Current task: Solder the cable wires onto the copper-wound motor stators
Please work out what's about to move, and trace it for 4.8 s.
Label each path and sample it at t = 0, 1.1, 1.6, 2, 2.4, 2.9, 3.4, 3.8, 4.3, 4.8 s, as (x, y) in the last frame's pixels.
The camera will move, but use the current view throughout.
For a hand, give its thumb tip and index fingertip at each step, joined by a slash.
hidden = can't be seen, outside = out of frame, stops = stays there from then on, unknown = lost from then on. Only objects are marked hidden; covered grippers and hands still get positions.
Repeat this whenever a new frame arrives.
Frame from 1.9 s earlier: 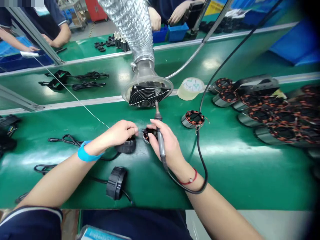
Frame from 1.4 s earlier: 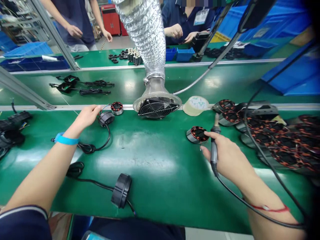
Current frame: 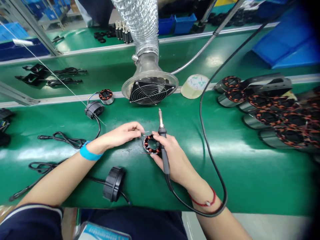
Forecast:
soldering iron: (163, 143) (162, 142) (171, 144) (173, 162) (150, 176) (162, 162) (168, 159) (169, 159) (193, 169) (189, 176)
copper-wound stator: (151, 144) (151, 143) (159, 141) (160, 143) stops
black motor cap with cable: (114, 184) (114, 184) (115, 183) (113, 162) (113, 165) (115, 172) (122, 171) hidden hidden hidden
thin solder wire: (67, 88) (67, 88) (82, 87) (67, 99) (66, 93) (64, 100) (81, 89) (77, 90) (97, 84) (98, 86)
left hand: (144, 136)/(145, 137) (149, 154)/(147, 161) (119, 206)/(127, 186) (122, 144)/(119, 152) (121, 148)/(120, 155) (135, 154)/(136, 157) (140, 148)/(137, 156) (143, 160)/(144, 165) (144, 135)/(146, 141) (145, 133)/(146, 140)
right hand: (154, 152)/(151, 137) (151, 150)/(150, 134) (169, 153)/(160, 129) (162, 163)/(157, 147) (139, 180)/(136, 166) (147, 164)/(151, 147) (150, 161)/(160, 144) (151, 162)/(161, 148) (176, 160)/(184, 151) (170, 167)/(179, 161)

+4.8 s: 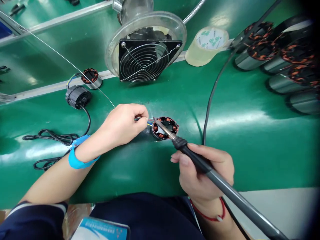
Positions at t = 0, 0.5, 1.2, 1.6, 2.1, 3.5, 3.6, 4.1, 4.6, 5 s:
soldering iron: (202, 165) (200, 164) (202, 162) (184, 135) (169, 128) (195, 149) (200, 157) (205, 183) stops
thin solder wire: (70, 64) (71, 68) (70, 68) (66, 64) (59, 69) (62, 65) (63, 67) (67, 74) (68, 79) (67, 80)
left hand: (141, 119)/(144, 126) (142, 118)/(143, 126) (143, 117)/(143, 125) (144, 117)/(142, 124) (140, 118)/(143, 119) (143, 125)/(143, 130) (142, 125)/(142, 131) (140, 131)/(141, 135) (140, 133)/(141, 138) (141, 133)/(141, 137)
right hand: (176, 155)/(187, 148) (175, 156)/(186, 148) (179, 153)/(189, 143) (164, 128)/(164, 105) (155, 129)/(155, 108) (171, 138)/(176, 117) (177, 146)/(186, 126) (180, 172)/(188, 162) (176, 172)/(187, 161) (178, 172)/(186, 163)

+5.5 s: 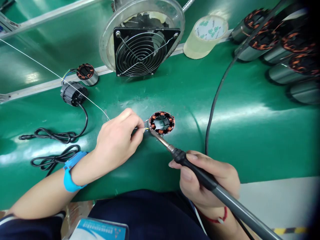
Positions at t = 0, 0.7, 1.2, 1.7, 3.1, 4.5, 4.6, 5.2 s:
soldering iron: (205, 179) (204, 146) (169, 133) (170, 129) (170, 125) (204, 168) (210, 169) (199, 131)
copper-wound stator: (162, 123) (162, 123) (156, 123) (155, 121) (153, 118) (160, 118) stops
thin solder wire: (61, 78) (60, 79) (55, 76) (49, 67) (48, 65) (62, 78) (62, 78) (49, 70)
left hand: (138, 128)/(139, 131) (137, 127)/(139, 131) (139, 127)/(139, 130) (140, 120)/(139, 125) (136, 120)/(140, 124) (140, 124)/(143, 128) stops
right hand: (175, 167)/(183, 154) (179, 139)/(187, 116) (158, 128)/(148, 113) (153, 126)/(153, 107) (154, 122)/(154, 102) (177, 160)/(184, 147) (180, 160)/(188, 146) (169, 121)/(162, 110)

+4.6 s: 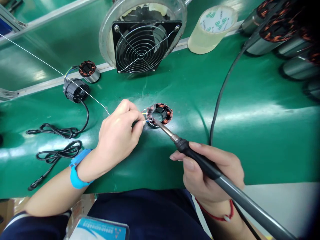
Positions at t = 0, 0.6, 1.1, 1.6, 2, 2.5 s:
soldering iron: (207, 167) (198, 128) (172, 117) (162, 118) stops
copper-wound stator: (159, 115) (157, 115) (156, 116) (151, 119) stops
thin solder wire: (62, 74) (54, 69) (50, 69) (36, 71) (35, 67) (36, 75)
left hand: (140, 121)/(142, 124) (139, 120)/(141, 123) (134, 120)/(137, 116) (140, 114)/(135, 117) (143, 115)/(133, 119) (147, 111)/(136, 122)
right hand: (178, 157)/(187, 143) (168, 117)/(160, 107) (157, 122)/(153, 101) (149, 127)/(145, 107) (151, 127)/(147, 104) (150, 123)/(145, 103)

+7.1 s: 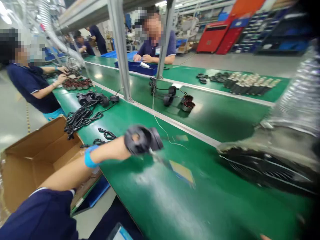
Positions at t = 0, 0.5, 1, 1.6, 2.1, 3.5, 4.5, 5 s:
black motor cap with cable: (154, 139) (201, 203) (199, 189) (186, 213) (191, 225) (200, 223) stops
black motor cap with cable: (137, 141) outside stops
copper-wound stator: hidden hidden hidden outside outside (257, 233) (262, 232) (263, 233)
thin solder wire: (160, 125) (160, 125) (165, 127) (191, 124) (198, 132) (222, 132) stops
left hand: (142, 145)/(142, 148) (172, 190)/(186, 190) (206, 156)/(193, 158) (204, 218)/(202, 225) outside (246, 222)/(227, 217) (246, 235)/(226, 226) (265, 218)/(239, 214)

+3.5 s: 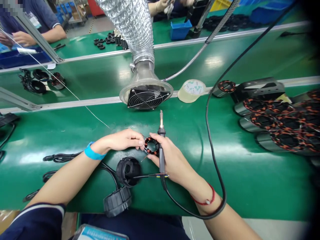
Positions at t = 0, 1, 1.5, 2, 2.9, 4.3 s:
soldering iron: (162, 147) (169, 141) (166, 141) (189, 141) (180, 154) (199, 160)
black motor cap with cable: (129, 171) (129, 171) (129, 171) (130, 179) (132, 167) (132, 155)
copper-wound stator: (152, 145) (157, 140) (155, 141) (165, 137) stops
thin solder wire: (75, 97) (75, 97) (75, 97) (92, 101) (83, 109) (83, 109)
left hand: (145, 144)/(141, 150) (149, 152)/(144, 155) (150, 134)/(145, 142) (147, 182)/(142, 177) (155, 149)/(151, 153) (150, 136)/(149, 140)
right hand: (152, 153)/(150, 135) (153, 146)/(158, 130) (152, 148)/(154, 131) (172, 144)/(176, 127) (158, 153)/(170, 139) (184, 153)/(184, 147)

